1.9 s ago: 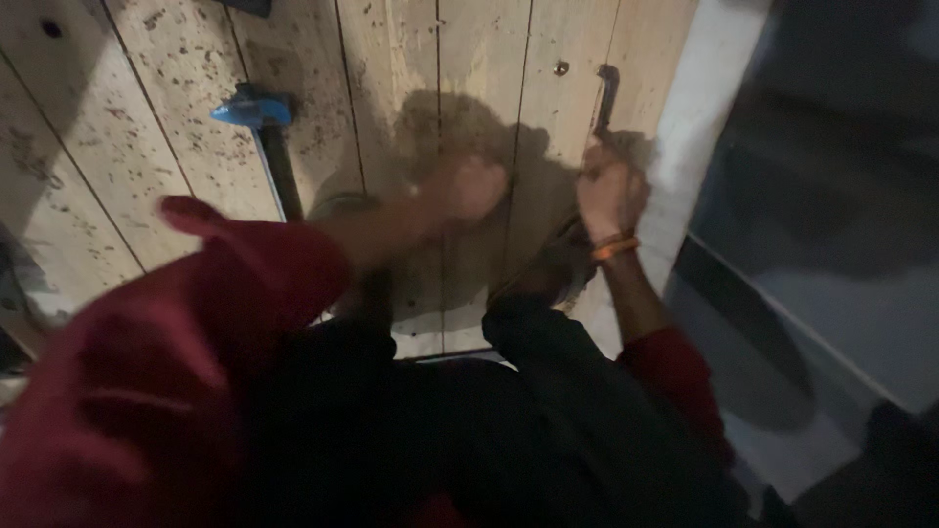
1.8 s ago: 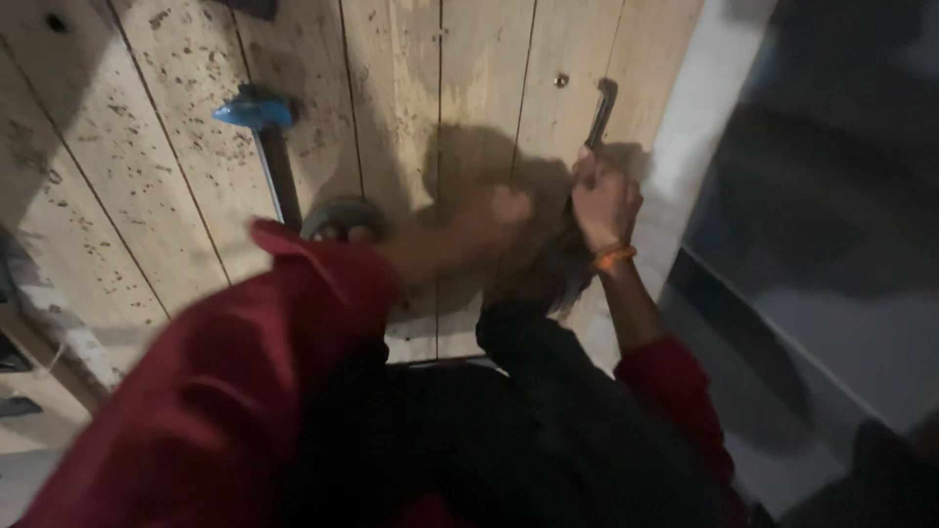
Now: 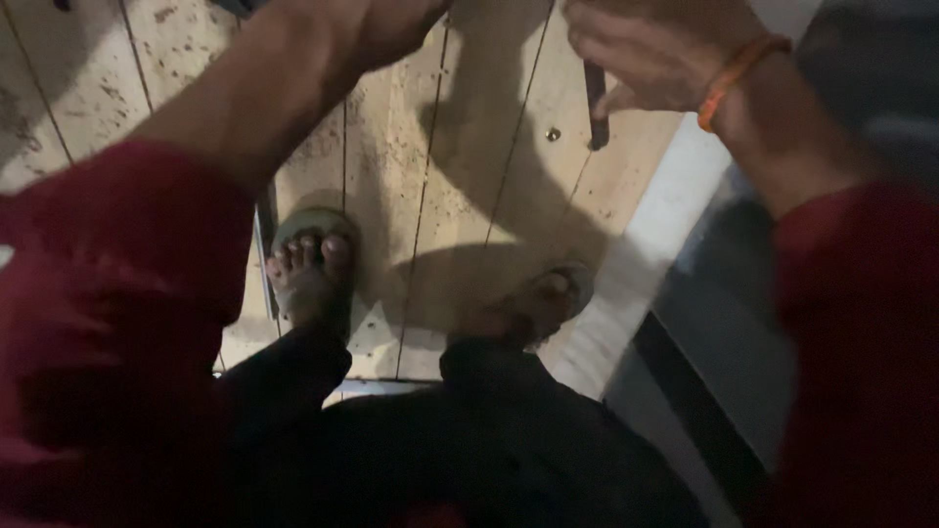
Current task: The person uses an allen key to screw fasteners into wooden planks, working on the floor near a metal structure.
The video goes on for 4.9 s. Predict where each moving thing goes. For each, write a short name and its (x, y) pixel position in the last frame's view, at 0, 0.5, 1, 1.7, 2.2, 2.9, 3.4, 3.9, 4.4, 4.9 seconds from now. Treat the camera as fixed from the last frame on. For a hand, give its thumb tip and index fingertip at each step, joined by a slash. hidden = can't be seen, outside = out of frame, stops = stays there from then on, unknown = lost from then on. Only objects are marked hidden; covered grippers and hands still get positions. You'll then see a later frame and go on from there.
long dark metal allen key: (591, 62) (595, 63) (643, 60) (673, 79) (682, 122) (703, 112) (639, 196) (632, 195) (622, 193) (617, 198)
right hand: (587, 75)/(583, 23) (606, 110)/(586, 44) (642, 90)/(662, 30) (656, 111)/(684, 48) (651, 152)/(696, 115) (674, 132)/(666, 123) (622, 191)/(627, 153) (617, 190)/(615, 159) (605, 193)/(609, 155) (605, 203)/(614, 197)

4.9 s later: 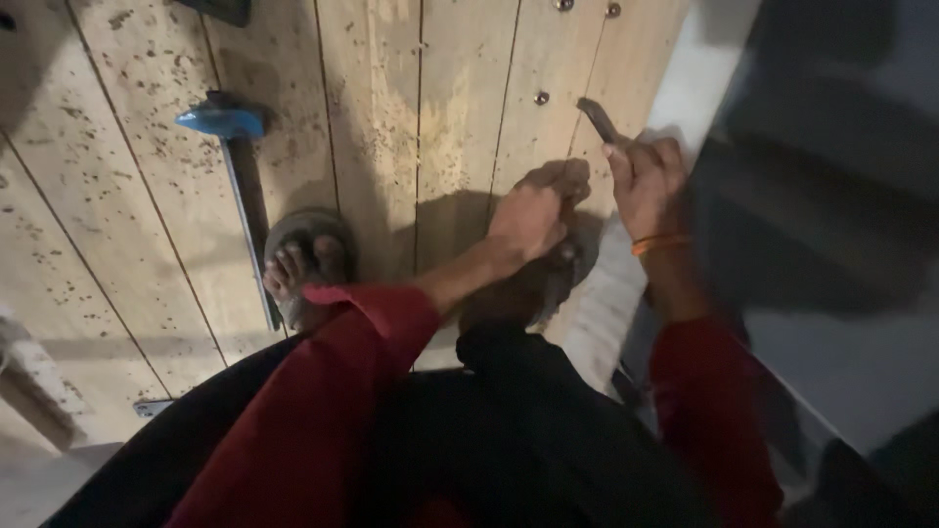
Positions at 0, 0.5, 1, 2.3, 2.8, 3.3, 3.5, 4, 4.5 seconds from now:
long dark metal allen key: (621, 147) (597, 147) (580, 131) outside outside outside (561, 119) (631, 167) (669, 153)
left hand: (561, 220)/(584, 190) (569, 214)/(567, 184) (553, 207)/(554, 177) outside unknown
right hand: (610, 152)/(617, 146) (593, 152)/(601, 162) (577, 135)/(574, 169) outside outside (600, 33)/(599, 5) (584, 126)/(581, 105) (650, 134)/(648, 121) (653, 140)/(663, 107)

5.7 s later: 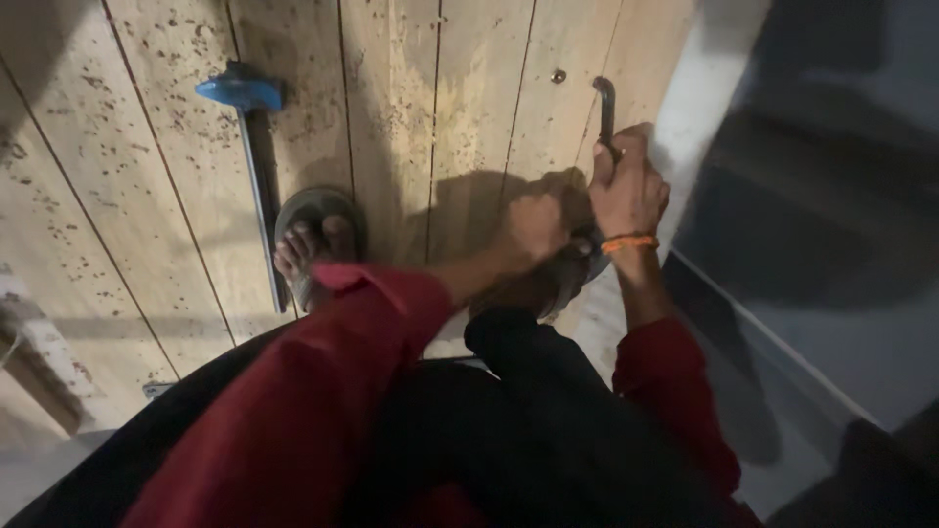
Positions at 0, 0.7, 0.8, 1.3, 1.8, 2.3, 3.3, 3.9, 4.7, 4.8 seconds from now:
long dark metal allen key: (606, 144) (584, 133) (585, 122) (571, 110) (585, 81) (600, 27) outside outside outside outside
left hand: (566, 226)/(553, 217) (567, 205)/(559, 181) (542, 194)/(540, 175) (536, 184)/(527, 156) (516, 179)/(519, 131) (509, 53)/(533, 10) outside outside outside outside
right hand: (601, 148)/(612, 148) (582, 123)/(583, 141) (577, 116)/(570, 142) (544, 90)/(553, 95) (546, 41)/(557, 49) outside outside outside (676, 87)/(682, 76) (661, 95)/(662, 84)

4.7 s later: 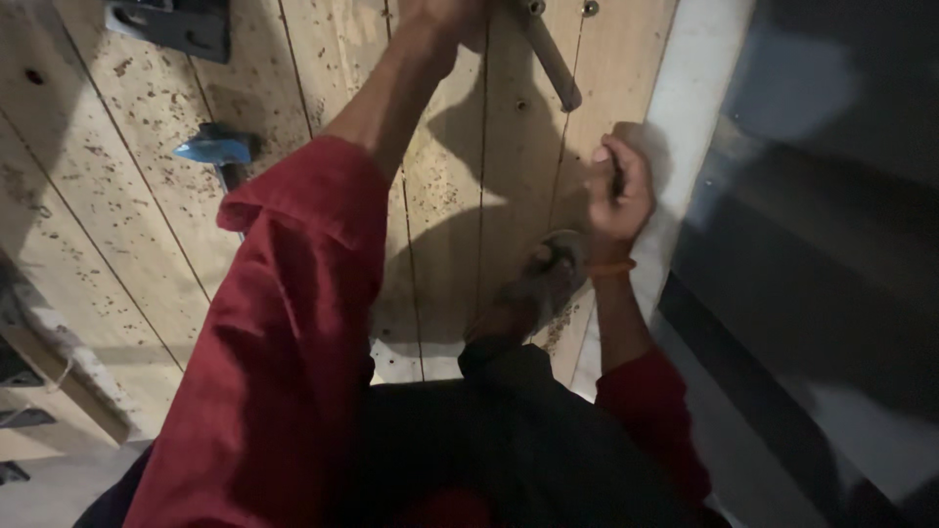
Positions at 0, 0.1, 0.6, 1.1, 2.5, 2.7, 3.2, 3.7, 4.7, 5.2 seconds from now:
long dark metal allen key: (540, 41) (554, 42) (546, 94) (537, 152) (541, 179) (539, 182) (543, 191) (528, 207) (414, 169) (401, 88)
left hand: outside outside/(490, 3) outside/(426, 22) (485, 257)/(514, 237) (433, 248)/(449, 205) (498, 273)/(500, 174) (495, 229)/(505, 165) (483, 252)/(479, 201) (366, 226)/(377, 181) (345, 27)/(342, 23)
right hand: (605, 153)/(612, 140) (592, 161)/(595, 148) (491, 170)/(484, 141) (551, 169)/(539, 153) (555, 190)/(543, 173) (554, 191)/(543, 176) (549, 202)/(550, 186) (522, 218)/(534, 218) (411, 200)/(399, 184) (422, 112)/(381, 83)

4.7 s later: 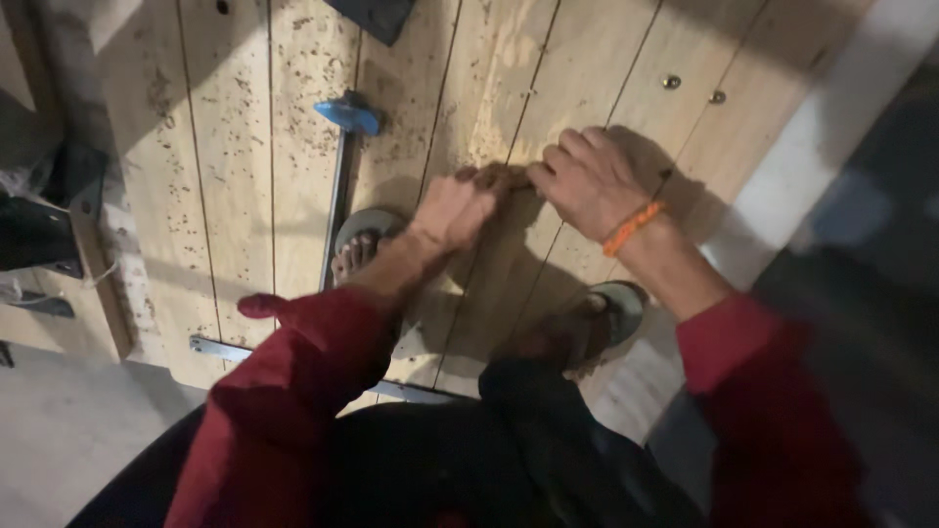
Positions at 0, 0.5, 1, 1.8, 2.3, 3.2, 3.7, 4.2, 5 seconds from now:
long dark metal allen key: (555, 164) (569, 86) (611, 97) (652, 203) (593, 226) (526, 156) (569, 107) (610, 109) (659, 237)
left hand: (486, 207)/(511, 167) (533, 16)/(528, 12) unknown
right hand: (546, 193)/(540, 175) (588, 113)/(559, 76) (612, 114)/(618, 84) (629, 210)/(687, 195) (579, 238)/(590, 245) (516, 172)/(506, 158) (584, 121)/(562, 80) (636, 128)/(613, 85) (641, 247)/(683, 235)

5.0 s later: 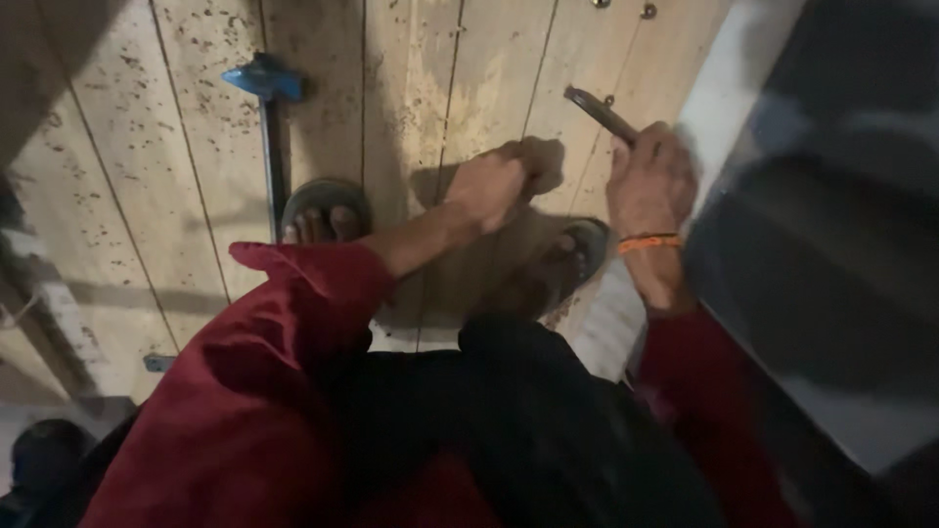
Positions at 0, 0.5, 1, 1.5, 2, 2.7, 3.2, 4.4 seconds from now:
long dark metal allen key: (625, 133) (565, 154) (546, 134) (461, 17) outside outside outside (554, 154)
left hand: (506, 197)/(505, 192) (539, 241)/(519, 204) (493, 216)/(500, 173) (395, 42)/(397, 17) outside outside (574, 16)/outside (533, 231)/(536, 203)
right hand: (608, 147)/(650, 127) (550, 173)/(552, 186) (528, 152)/(543, 155) (452, 25)/(446, 6) outside outside outside (548, 192)/(555, 196)

